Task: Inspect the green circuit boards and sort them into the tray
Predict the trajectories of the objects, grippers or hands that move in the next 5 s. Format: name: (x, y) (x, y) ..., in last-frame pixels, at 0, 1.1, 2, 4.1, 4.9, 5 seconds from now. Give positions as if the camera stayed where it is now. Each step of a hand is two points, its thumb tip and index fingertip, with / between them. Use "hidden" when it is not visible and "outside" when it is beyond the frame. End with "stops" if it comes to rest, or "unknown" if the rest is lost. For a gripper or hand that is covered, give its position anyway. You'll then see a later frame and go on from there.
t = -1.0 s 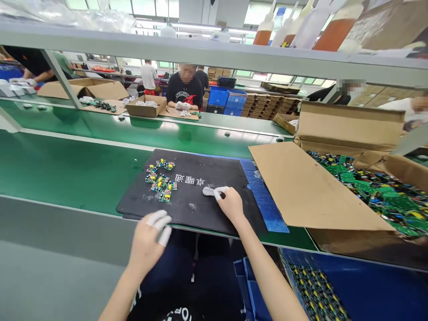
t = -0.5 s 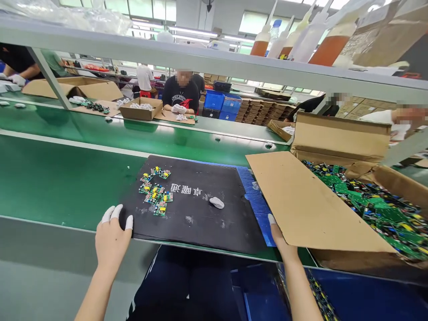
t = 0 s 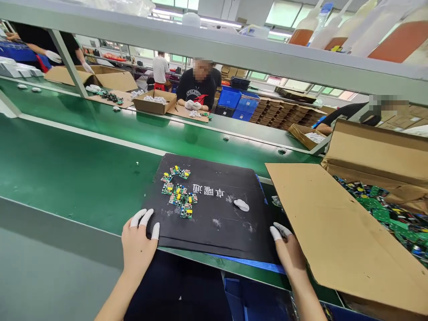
black work mat with white characters: (209, 207) (212, 221) stops
blue backing sheet: (257, 263) outside stops
grey putty lump: (241, 205) (241, 214) (240, 210) stops
large bunch of green circuit boards: (181, 198) (181, 198) (188, 208) (250, 273) (257, 272) (285, 294)
pair of green circuit boards: hidden hidden (195, 226) hidden (261, 285) (277, 302)
left hand: (153, 221)/(151, 208) (176, 233)/(175, 223) (172, 215)/(177, 196) (211, 245)/(215, 239) (212, 258)/(215, 239) (222, 269)/(224, 252)
right hand: (272, 224)/(272, 220) (240, 217)/(239, 210) (187, 240)/(186, 225) (229, 244)/(240, 229) (270, 270)/(255, 244) (285, 281)/(261, 254)

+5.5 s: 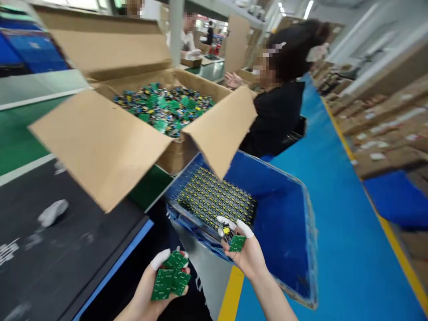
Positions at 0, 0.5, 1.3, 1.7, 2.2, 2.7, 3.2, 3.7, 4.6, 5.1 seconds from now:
large bunch of green circuit boards: (171, 276) (177, 244) (181, 242) (195, 246) (202, 249) (199, 242) (195, 233) (189, 226) (186, 228) (190, 229)
left hand: (173, 247)/(183, 251) (176, 227)/(180, 227) (181, 226)/(182, 226) (194, 230)/(197, 233) (201, 232)/(204, 236) (197, 228)/(201, 230) (193, 219)/(197, 221) (186, 213)/(188, 213) (183, 216)/(188, 214) (188, 216)/(191, 218)
right hand: (231, 217)/(219, 218) (230, 229)/(232, 231) (230, 240)/(230, 242) (234, 239)/(236, 237) (230, 240)/(231, 238) (230, 240)/(231, 236) (227, 237)/(228, 234) (230, 237)/(231, 233) (235, 249)/(234, 245) unknown

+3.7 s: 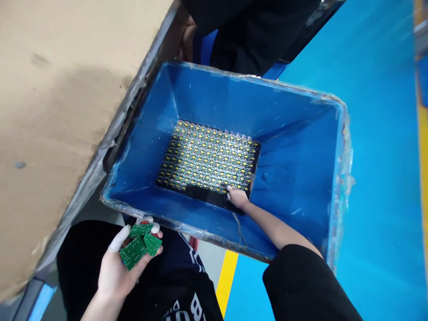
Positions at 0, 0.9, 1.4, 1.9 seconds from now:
large bunch of green circuit boards: (140, 243) (138, 245) (142, 247) (192, 191)
pair of green circuit boards: (227, 190) (232, 200) hidden hidden
left hand: (133, 225)/(140, 219) (132, 227)/(141, 220) (137, 228)/(148, 223) (196, 182)/(200, 192)
right hand: (226, 196)/(227, 191) (231, 206)/(232, 201) unknown

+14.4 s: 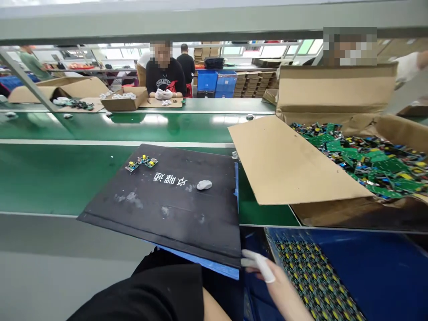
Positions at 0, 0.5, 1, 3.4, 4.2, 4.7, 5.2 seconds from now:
blue backing sheet: (204, 264) (203, 259) (203, 254) hidden hidden hidden hidden
small bunch of green circuit boards: (141, 163) (146, 161) (154, 163) outside outside outside hidden

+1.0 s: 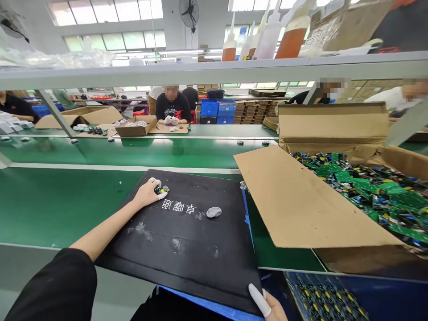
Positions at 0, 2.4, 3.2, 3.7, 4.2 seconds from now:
small bunch of green circuit boards: (160, 190) outside outside outside hidden
left hand: (165, 191)/(161, 187) outside outside outside unknown

